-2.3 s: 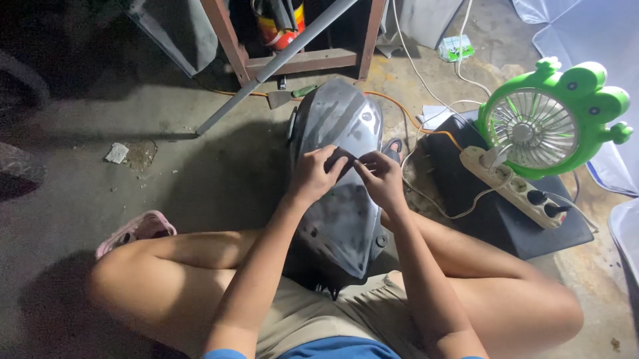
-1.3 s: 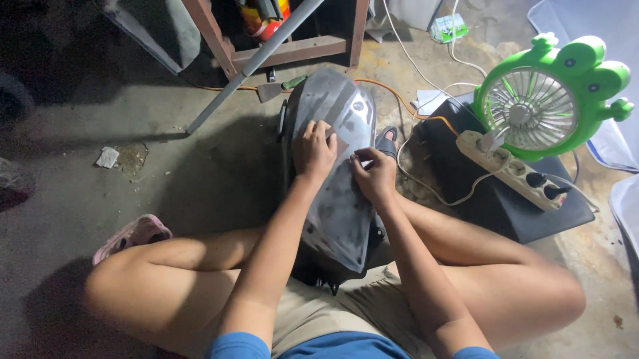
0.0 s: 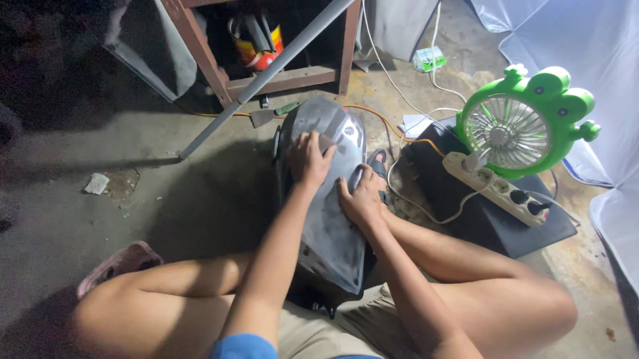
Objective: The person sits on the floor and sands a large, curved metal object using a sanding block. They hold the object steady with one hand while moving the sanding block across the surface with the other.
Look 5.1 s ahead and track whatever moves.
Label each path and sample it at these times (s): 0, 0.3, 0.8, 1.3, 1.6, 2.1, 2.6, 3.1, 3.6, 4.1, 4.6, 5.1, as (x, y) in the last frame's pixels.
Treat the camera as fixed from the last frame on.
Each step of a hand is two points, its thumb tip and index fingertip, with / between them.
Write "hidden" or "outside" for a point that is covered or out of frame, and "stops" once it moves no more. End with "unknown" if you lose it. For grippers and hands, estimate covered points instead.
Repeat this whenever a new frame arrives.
small brown sanding block: (321, 146) (318, 142) (318, 140) (312, 162) (321, 140) (324, 141) (323, 143) (318, 164) (321, 155) (322, 151) (327, 141) (329, 137)
left hand: (335, 148)/(319, 143) (333, 143)/(315, 138) (334, 142)/(315, 135) (327, 166)/(308, 156) (340, 140)/(318, 137) (340, 146)/(323, 137) (339, 148)/(321, 139) (335, 168)/(315, 159) (338, 159)/(318, 149) (337, 156)/(319, 145) (341, 144)/(326, 135) (342, 141)/(327, 132)
right hand: (341, 179)/(360, 167) (339, 181)/(364, 169) (338, 181)/(367, 169) (341, 183)/(367, 170) (342, 184)/(367, 173) (341, 184)/(368, 172) (342, 184)/(367, 172) (359, 165)/(371, 168) (360, 156)/(370, 159) (359, 160)/(369, 163) stops

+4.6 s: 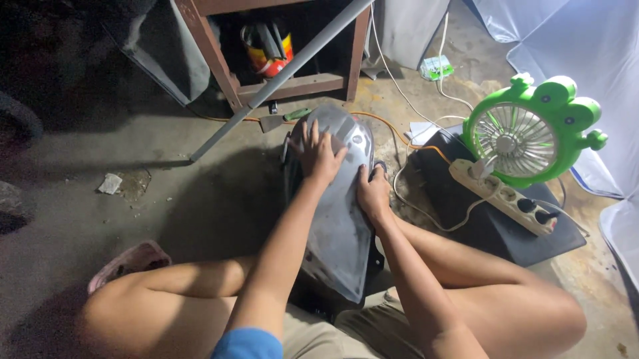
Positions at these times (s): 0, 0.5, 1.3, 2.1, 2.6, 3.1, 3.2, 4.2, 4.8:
small brown sanding block: (332, 146) (333, 141) (326, 157) (338, 136) (339, 133) (338, 140) (336, 143) (338, 137) (334, 141)
left hand: (345, 149)/(330, 139) (346, 146)/(331, 137) (340, 162)/(323, 153) (350, 141)/(334, 130) (351, 139)/(336, 129) (350, 144)/(335, 136) (348, 146)/(334, 140) (351, 140)/(336, 133) (346, 144)/(330, 134)

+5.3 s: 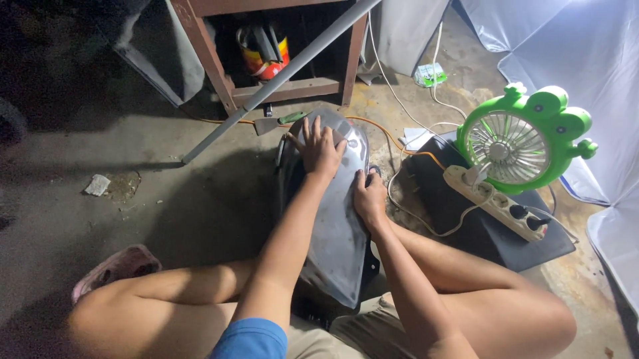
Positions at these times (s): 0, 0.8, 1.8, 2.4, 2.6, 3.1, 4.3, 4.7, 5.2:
small brown sanding block: (332, 139) (325, 159) (320, 165) (323, 158) (331, 144) (329, 145) (322, 160) (326, 144) (325, 148)
left hand: (343, 142)/(329, 134) (338, 161)/(322, 154) (334, 170)/(318, 162) (336, 163)/(320, 154) (342, 149)/(327, 137) (341, 149)/(326, 140) (336, 163)/(320, 155) (340, 149)/(324, 141) (339, 151)/(322, 142)

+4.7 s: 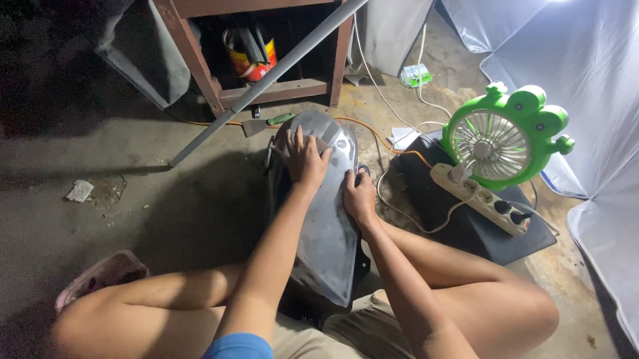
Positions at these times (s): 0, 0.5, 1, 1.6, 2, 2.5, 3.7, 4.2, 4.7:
small brown sanding block: (316, 147) (315, 150) (318, 149) (312, 163) (318, 150) (317, 148) (320, 167) (322, 161) (319, 151)
left hand: (330, 150)/(314, 143) (329, 153)/(312, 144) (331, 153)/(314, 145) (325, 168)/(310, 162) (331, 154)/(315, 147) (330, 153)/(313, 145) (332, 172)/(318, 164) (335, 166)/(320, 158) (331, 156)/(316, 149)

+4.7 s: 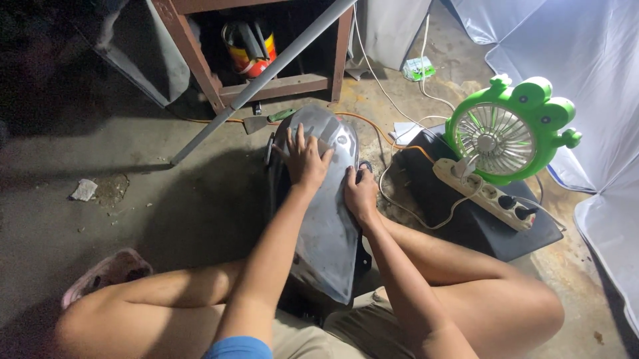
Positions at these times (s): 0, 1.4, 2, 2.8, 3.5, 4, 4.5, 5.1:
left hand: (331, 152)/(316, 145) (333, 155)/(317, 148) (332, 164)/(317, 156) (324, 160)/(308, 152) (330, 150)/(315, 143) (333, 152)/(317, 144) (333, 153)/(318, 145) (337, 141)/(323, 133)

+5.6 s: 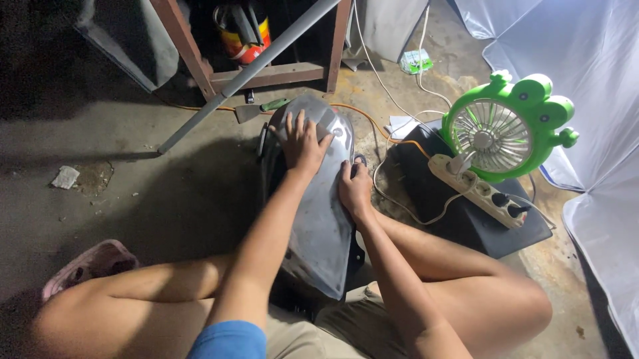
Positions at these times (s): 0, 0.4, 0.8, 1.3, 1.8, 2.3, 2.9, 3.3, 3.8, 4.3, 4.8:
small brown sanding block: (318, 133) (310, 148) (308, 150) (312, 148) (311, 145) (312, 141) (307, 153) (314, 135) (317, 134) (318, 126) (316, 128)
left hand: (329, 135)/(313, 124) (324, 150)/(307, 143) (322, 152)/(304, 145) (326, 151)/(308, 142) (325, 149)/(307, 141) (325, 145)/(306, 137) (320, 157)/(301, 150) (328, 139)/(311, 132) (329, 137)/(312, 130) (332, 130)/(315, 121) (329, 133)/(312, 123)

